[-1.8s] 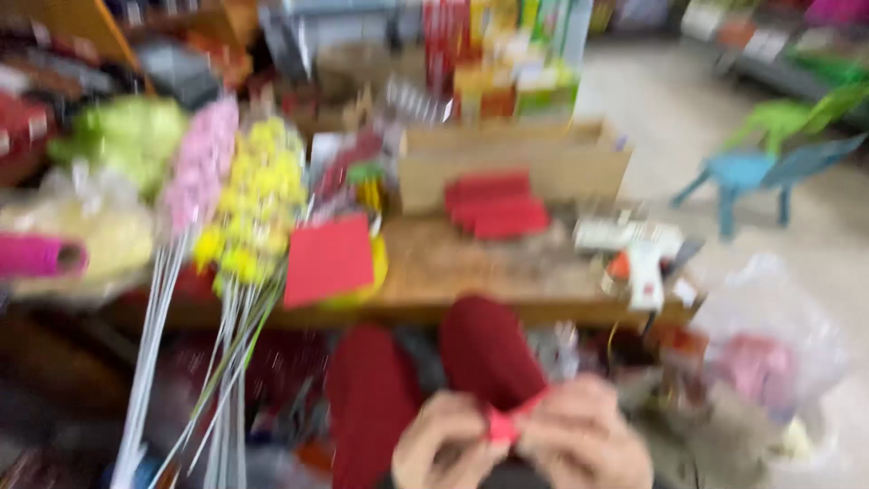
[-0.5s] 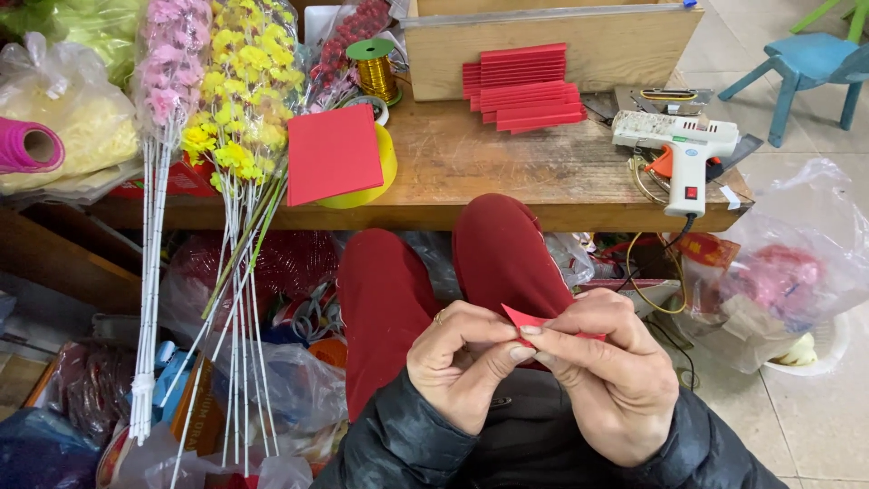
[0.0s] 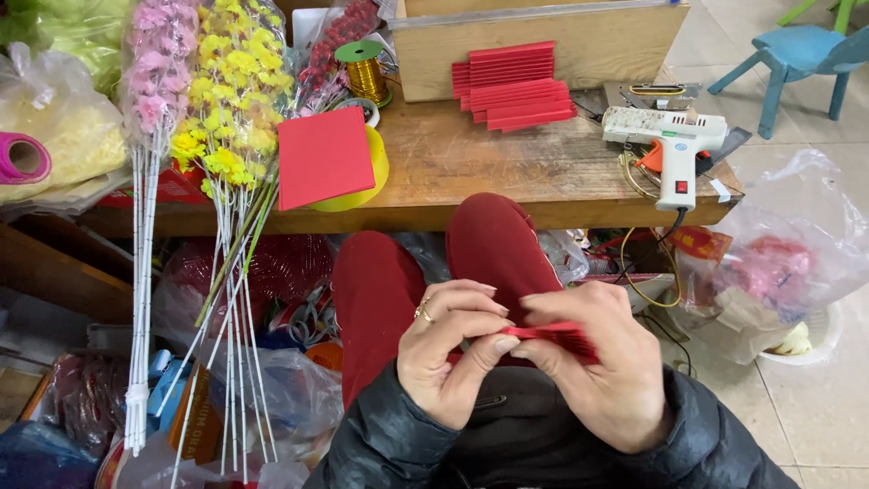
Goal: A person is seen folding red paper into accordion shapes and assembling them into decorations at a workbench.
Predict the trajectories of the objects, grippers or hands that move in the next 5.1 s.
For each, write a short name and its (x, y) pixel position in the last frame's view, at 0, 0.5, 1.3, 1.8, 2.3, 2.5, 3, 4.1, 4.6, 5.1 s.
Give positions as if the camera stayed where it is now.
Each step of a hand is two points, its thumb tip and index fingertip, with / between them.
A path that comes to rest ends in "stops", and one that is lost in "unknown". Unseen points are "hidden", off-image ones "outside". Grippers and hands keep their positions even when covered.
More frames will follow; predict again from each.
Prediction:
accordion-folded red paper: (550, 336) (510, 336) (482, 301) (518, 314) (453, 268) (454, 267) (453, 280) (452, 297) (434, 329) (432, 354)
left hand: (507, 336)/(507, 330) (485, 325)/(477, 319) (365, 310)/(362, 303) (459, 329)/(431, 274) (447, 280)/(443, 266) (449, 282)/(445, 262) (489, 297)/(491, 288) (503, 312)/(505, 305) (504, 337)/(507, 311) (477, 314)/(450, 307)
right hand: (519, 345)/(529, 306) (515, 354)/(526, 340) (614, 361)/(637, 262) (561, 302)/(549, 264) (532, 290)/(542, 254) (536, 306)/(526, 261) (520, 302)/(543, 276) (522, 319)/(520, 305) (522, 342)/(520, 309) (525, 346)/(525, 329)

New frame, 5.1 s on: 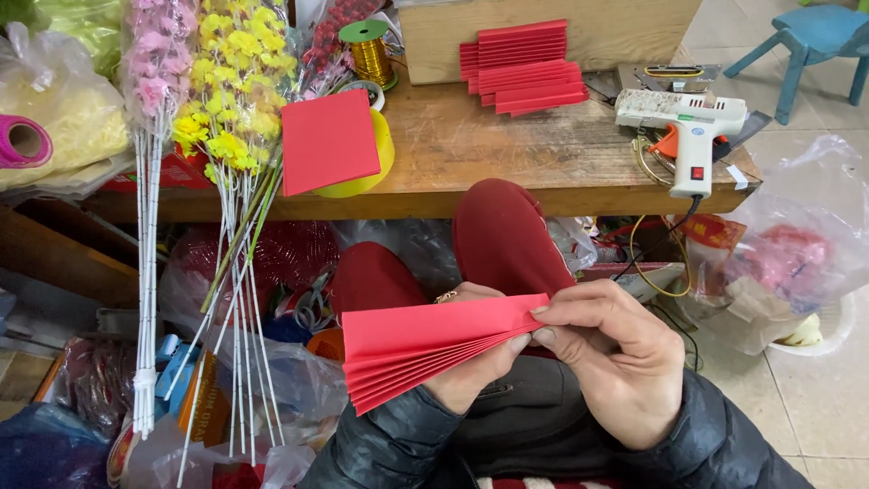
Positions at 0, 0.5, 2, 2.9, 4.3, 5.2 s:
accordion-folded red paper: (441, 341) (450, 326) (478, 312) (504, 321) (536, 328) (534, 327)
left hand: (488, 301)/(460, 293) (519, 334)/(516, 311) (519, 340)/(507, 311) (531, 349)/(513, 322) (541, 349)/(526, 335) (542, 349)/(524, 342)

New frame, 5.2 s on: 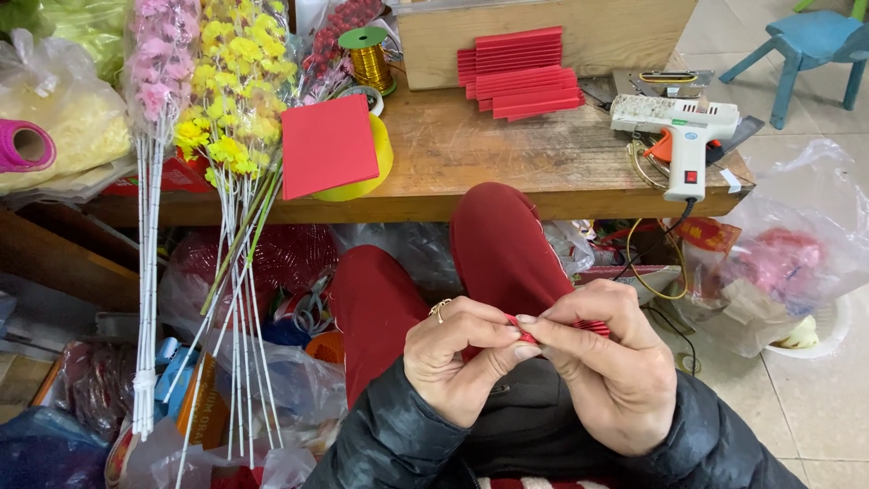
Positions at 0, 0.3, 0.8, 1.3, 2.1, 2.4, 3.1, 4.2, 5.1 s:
accordion-folded red paper: (527, 329) (528, 329) (529, 327) (513, 313) (452, 266) (484, 273) (513, 293) (503, 294) (469, 278)
left hand: (534, 350)/(517, 343) (536, 350)/(519, 344) (536, 344)/(516, 314) (521, 317)/(513, 308) (375, 213)/(374, 222) (429, 228)/(430, 230) (492, 299)/(490, 284) (473, 297)/(470, 288) (508, 286)/(495, 286)
right hand: (540, 345)/(525, 321) (542, 341)/(538, 327) (546, 344)/(538, 331) (523, 335)/(526, 326) (561, 309)/(542, 296) (526, 306)/(522, 280) (553, 307)/(547, 289) (556, 304)/(553, 298) (527, 312)/(518, 299)

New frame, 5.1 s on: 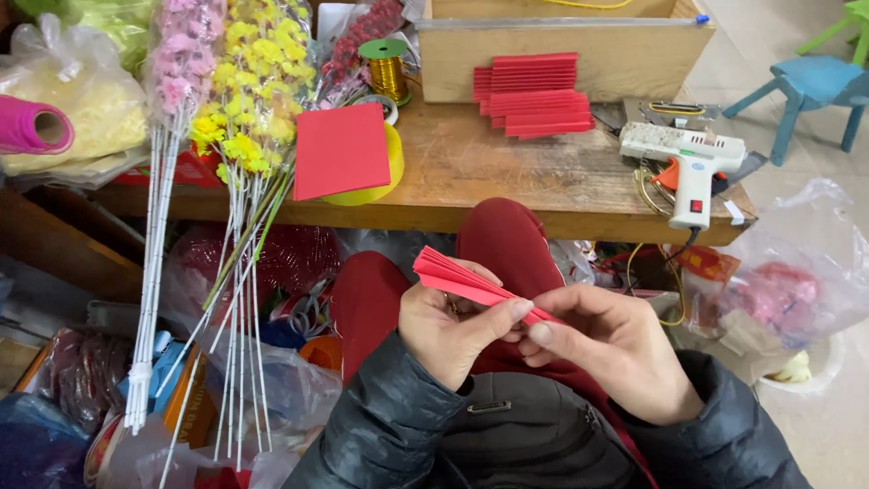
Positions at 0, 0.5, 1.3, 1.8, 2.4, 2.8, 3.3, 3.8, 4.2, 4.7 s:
accordion-folded red paper: (486, 291) (486, 294) (493, 288) (491, 303) (482, 288) (490, 302) (478, 294) (482, 296) (506, 285) (540, 310)
left hand: (527, 301)/(513, 300) (517, 298)/(505, 296) (503, 289)/(471, 262) (444, 262)/(464, 270) (513, 296)/(503, 296) (437, 263)/(453, 261) (470, 263)/(466, 274) (478, 263)/(467, 276) (516, 298)/(505, 291) (540, 321)/(542, 315)
right hand: (542, 329)/(532, 315) (546, 338)/(528, 317) (548, 337)/(534, 315) (552, 344)/(536, 323) (541, 338)/(531, 315) (549, 341)/(539, 320) (537, 353)/(516, 309) (537, 338)/(507, 315) (545, 295)/(531, 279) (554, 267)/(542, 276)

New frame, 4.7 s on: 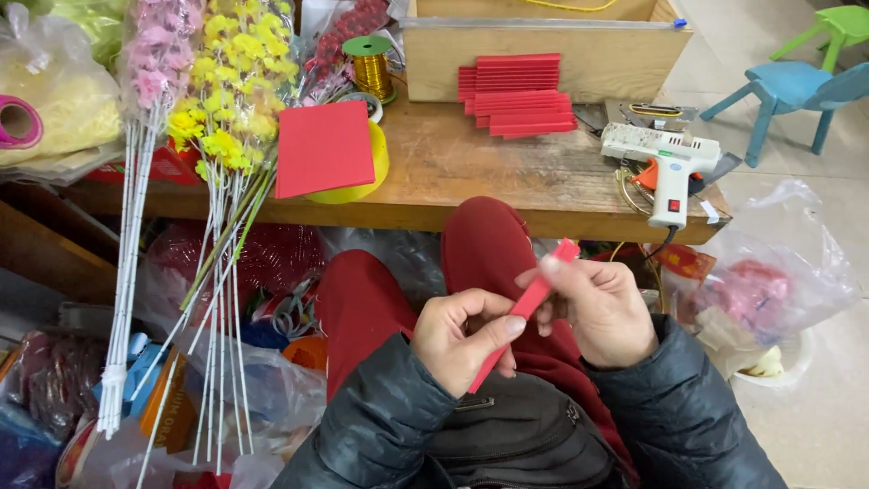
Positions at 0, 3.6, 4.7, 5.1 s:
accordion-folded red paper: (523, 310) (522, 96) stops
flat red paper sheet: (324, 148) (438, 160) (441, 147) (440, 144)
left hand: (523, 321)/(525, 315) (405, 232)/(403, 231) (449, 196)/(447, 196) (485, 216)/(462, 182)
right hand: (537, 267)/(525, 276) (487, 198)/(476, 195) (471, 192)/(472, 188) (470, 190)/(472, 189)

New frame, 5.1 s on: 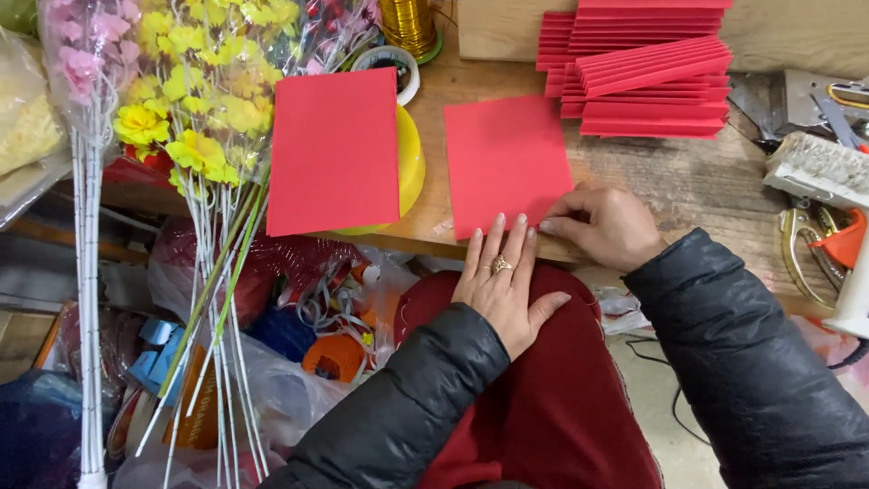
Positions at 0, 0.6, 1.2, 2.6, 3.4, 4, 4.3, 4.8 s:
left hand: (567, 295)/(536, 231) (529, 246)/(508, 203) (515, 226)/(513, 226) (563, 295)/(522, 224) (562, 292)/(520, 222) (566, 294)/(526, 226) (566, 290)/(526, 226) (574, 289)/(532, 225)
right hand: (544, 224)/(548, 218) (553, 230)/(553, 208) (529, 264)/(528, 227) (530, 281)/(535, 227) (529, 283)/(533, 228) (529, 280)/(549, 221) (523, 283)/(532, 222) (566, 275)/(588, 214)

